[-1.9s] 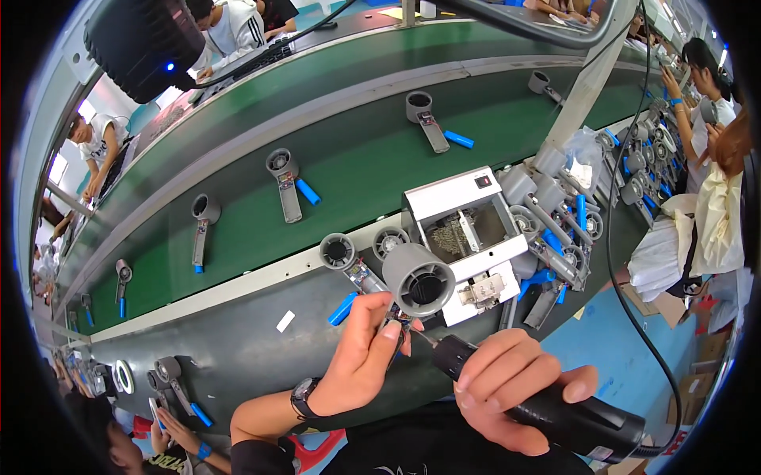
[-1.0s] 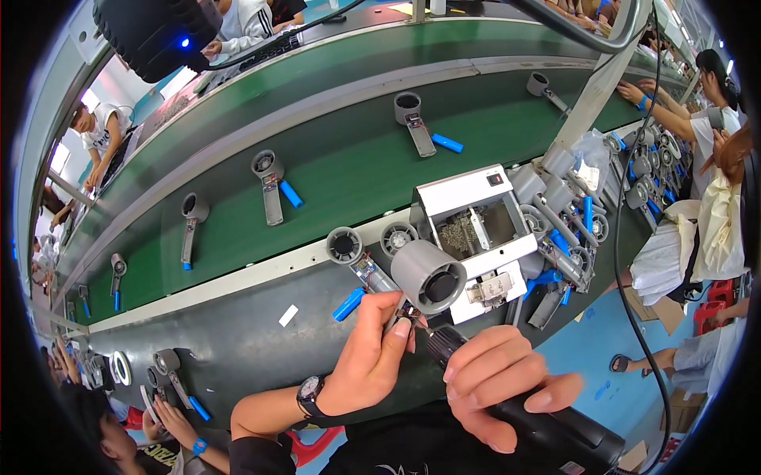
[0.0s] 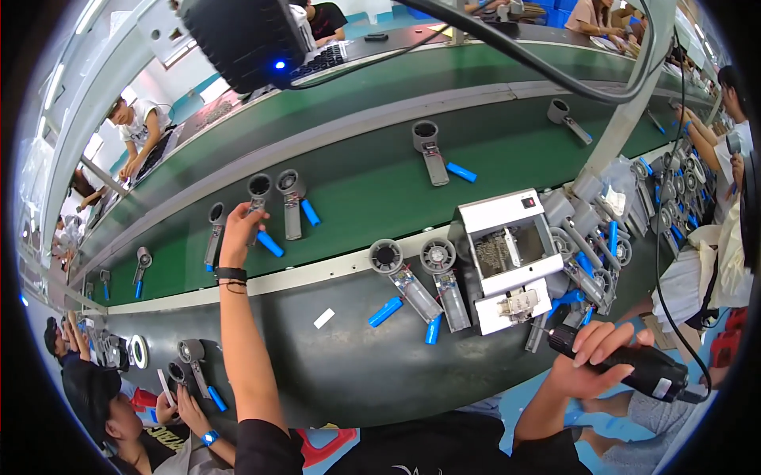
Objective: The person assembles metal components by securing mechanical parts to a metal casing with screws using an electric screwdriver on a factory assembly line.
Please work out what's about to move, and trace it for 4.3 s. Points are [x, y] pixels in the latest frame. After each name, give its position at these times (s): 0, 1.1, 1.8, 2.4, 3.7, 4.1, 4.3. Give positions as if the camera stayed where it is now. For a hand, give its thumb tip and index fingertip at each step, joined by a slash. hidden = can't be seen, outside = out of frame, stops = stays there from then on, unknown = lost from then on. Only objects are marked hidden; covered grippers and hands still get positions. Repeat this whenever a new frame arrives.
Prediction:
black electric screwdriver: [618, 361] [611, 331] [604, 278] [573, 393] [573, 376] [569, 369] [565, 371]
gray fan casing with blue battery: [259, 198] [235, 224] stops
gray fan casing with blue battery: [291, 198] [287, 185] [397, 227] [456, 293] [466, 296] stops
left hand: [260, 211]/[260, 206] [290, 196]/[283, 203] [367, 263]/[373, 248] [437, 334]/[442, 309] [448, 335]/[453, 312] [450, 328]/[451, 310] [450, 326]/[451, 309]
right hand: [630, 376]/[642, 331] [553, 329]/[583, 294] [541, 294]/[560, 257] [573, 439]/[611, 376] [565, 417]/[598, 354] [551, 404]/[577, 358] [545, 403]/[572, 360]

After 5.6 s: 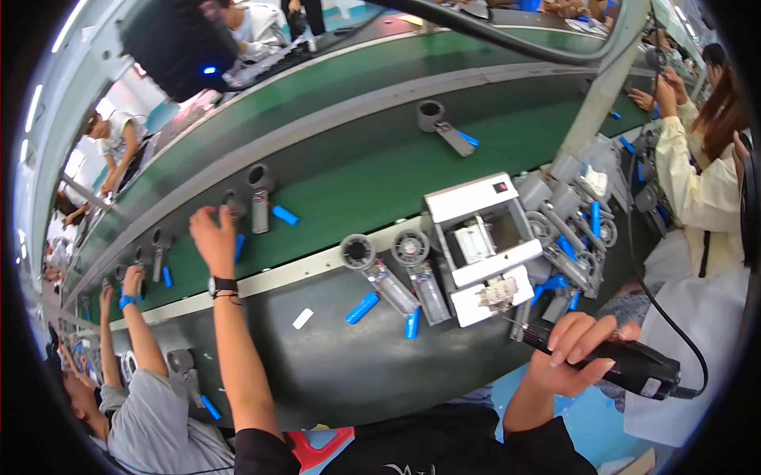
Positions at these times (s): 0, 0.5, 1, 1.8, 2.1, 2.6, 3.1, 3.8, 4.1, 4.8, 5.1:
black electric screwdriver: [604, 359] [591, 344] [579, 301] [597, 368] [561, 382] [558, 381] [556, 384] [537, 392] [550, 384] [606, 343] [602, 343]
gray fan casing with blue battery: [232, 211] [217, 320] stops
gray fan casing with blue battery: [260, 192] [247, 194] [224, 190] [407, 291] [429, 304] [435, 307] [437, 306] [435, 300] [418, 280] [273, 194] [271, 196]
gray fan casing with blue battery: [440, 125] [440, 125] [440, 125] [440, 125] [440, 125] [440, 125] [440, 125] [440, 125] [440, 125] [440, 125] [328, 168]
left hand: [227, 210]/[216, 211] [254, 200]/[240, 210] [241, 196]/[229, 192] [401, 323]/[405, 294] [418, 340]/[421, 307] [423, 345]/[425, 313] [424, 347]/[423, 312] [423, 338]/[422, 313] [413, 316]/[404, 292] [271, 196]/[254, 195] [315, 176]/[302, 191]
right hand: [611, 370]/[622, 324] [578, 374]/[598, 305] [552, 336]/[559, 261] [627, 414]/[644, 330] [584, 441]/[611, 364] [576, 439]/[604, 362] [566, 447]/[600, 366] [524, 451]/[555, 377] [559, 441]/[586, 365] [626, 369]/[627, 314] [615, 371]/[618, 312]

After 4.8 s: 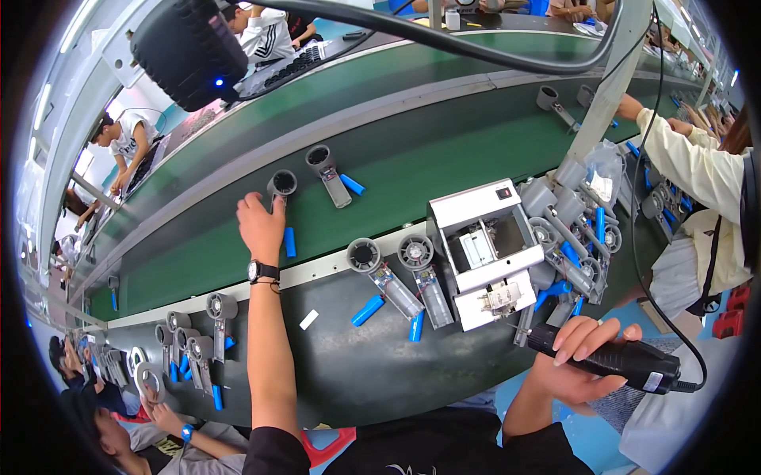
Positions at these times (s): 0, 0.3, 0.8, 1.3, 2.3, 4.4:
black electric screwdriver: [604, 357] [600, 357] [588, 363] [582, 296] [562, 410] [569, 384]
gray fan casing with blue battery: [281, 196] [182, 259] stops
gray fan casing with blue battery: [326, 172] [318, 174] [288, 169] [265, 225] [433, 305] [290, 194]
left hand: [279, 198]/[262, 197] [322, 179]/[309, 193] [300, 177]/[294, 176] [283, 246]/[280, 221] [417, 337]/[427, 311] [303, 205]/[298, 204]
right hand: [623, 385]/[628, 327] [611, 387]/[618, 325] [573, 395]/[593, 328] [550, 329]/[547, 266] [575, 464]/[614, 391] [551, 416]/[564, 356]

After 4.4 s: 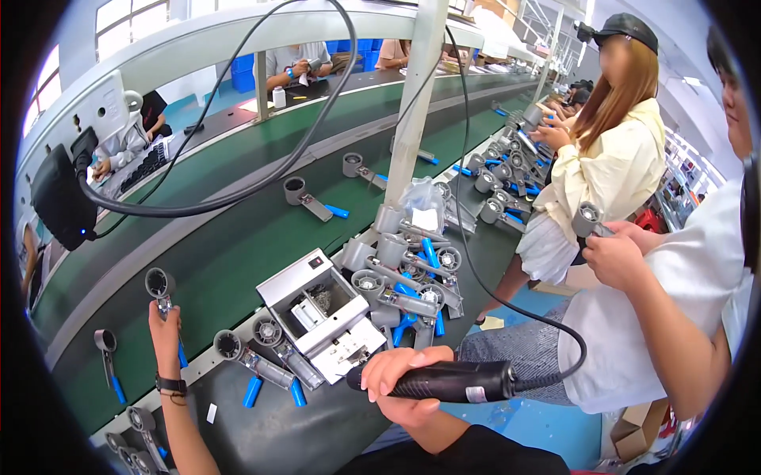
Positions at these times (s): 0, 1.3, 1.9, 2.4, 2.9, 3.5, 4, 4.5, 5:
black electric screwdriver: [438, 381] [403, 325] [432, 366] [427, 371] [414, 377] [400, 416] [381, 422] [375, 421] [367, 425]
gray fan casing with blue battery: [162, 297] [116, 342] stops
gray fan casing with blue battery: [304, 198] [304, 198] [304, 198] [246, 218] [103, 299] [233, 348] [263, 352] [269, 350] [273, 352]
left hand: [175, 307]/[171, 306] [191, 323]/[188, 326] [277, 244]/[270, 258] [257, 221]/[262, 223] [180, 289]/[179, 270] [278, 376]/[280, 360] [293, 386]/[292, 369] [295, 387]/[295, 371] [295, 389]/[295, 375]
right hand: [438, 411]/[420, 362] [379, 354]/[377, 305] [427, 398]/[410, 344] [422, 397]/[404, 354] [420, 404]/[399, 358] [434, 454]/[428, 396] [402, 467]/[400, 407] [396, 472]/[397, 412] outside/[383, 420]

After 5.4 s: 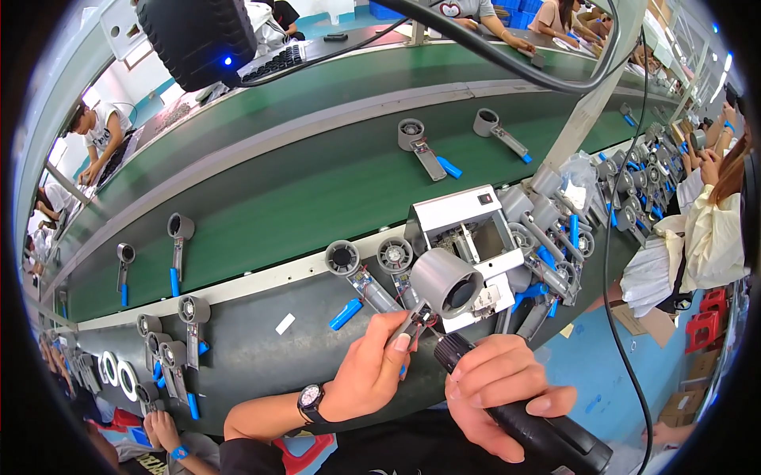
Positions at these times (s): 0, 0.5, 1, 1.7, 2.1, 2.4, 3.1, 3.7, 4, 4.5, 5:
black electric screwdriver: [523, 407] [580, 371] [575, 354] [575, 345] [573, 313] [555, 254] [570, 382] [559, 379] [554, 380] [543, 395] [581, 389]
gray fan casing with blue battery: [435, 296] [301, 179] [195, 214] stops
gray fan casing with blue battery: [419, 145] [419, 145] [419, 145] [399, 129] [360, 142] [369, 191] [442, 279] [446, 286] [447, 287] [441, 288] [389, 196]
left hand: [405, 340]/[408, 321] [281, 198]/[290, 203] [273, 191]/[268, 192] [373, 153]/[371, 148] [299, 192]/[302, 174] [322, 249]/[338, 232] [419, 322]/[431, 299] [423, 330]/[434, 309] [423, 332]/[433, 307] [425, 330]/[431, 311] [365, 248]/[358, 232]
right hand: [504, 463]/[547, 398] [593, 411]/[611, 349] [583, 379]/[590, 327] [570, 373]/[578, 318] [554, 330]/[551, 280] [516, 280]/[512, 242] [590, 429]/[621, 348] [562, 432]/[606, 344] [556, 435]/[599, 351] [529, 453]/[567, 378] [593, 432]/[618, 365]

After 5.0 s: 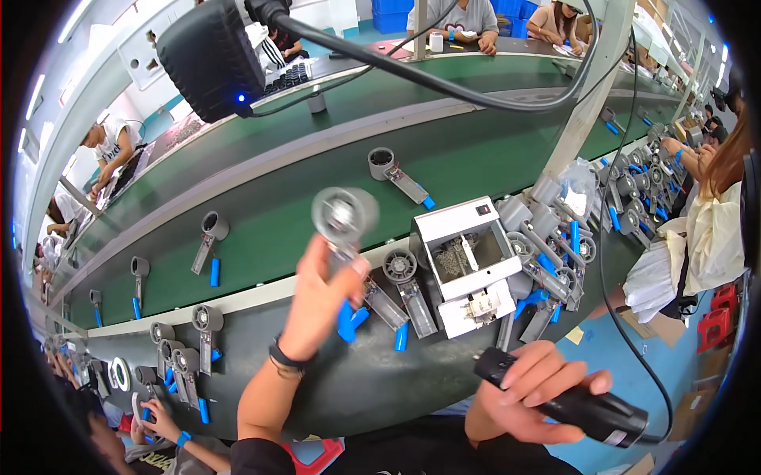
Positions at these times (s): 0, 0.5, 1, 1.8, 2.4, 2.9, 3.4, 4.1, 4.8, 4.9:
black electric screwdriver: [561, 398] [580, 362] [578, 355] [565, 349] [541, 265] [586, 357] [535, 398] stops
gray fan casing with blue battery: [346, 235] [297, 198] [270, 209] stops
gray fan casing with blue battery: [391, 172] [391, 172] [391, 172] [327, 180] [351, 222] [417, 281] [436, 302] [437, 303] [437, 307] [439, 311]
left hand: [364, 262]/[359, 247] [304, 201]/[288, 209] [359, 190]/[348, 205] [307, 199]/[303, 184] [314, 257]/[330, 241] [407, 319]/[415, 295] [422, 340]/[430, 314] [426, 343]/[431, 315] [427, 346]/[423, 314] [424, 346]/[423, 317]
right hand: [572, 442]/[600, 377] [593, 382]/[598, 331] [592, 376]/[593, 330] [552, 377]/[564, 319] [499, 295]/[504, 257] [612, 394]/[619, 325] [530, 464]/[588, 393] [519, 455]/[570, 386] [511, 455]/[546, 390] [521, 455]/[558, 387]

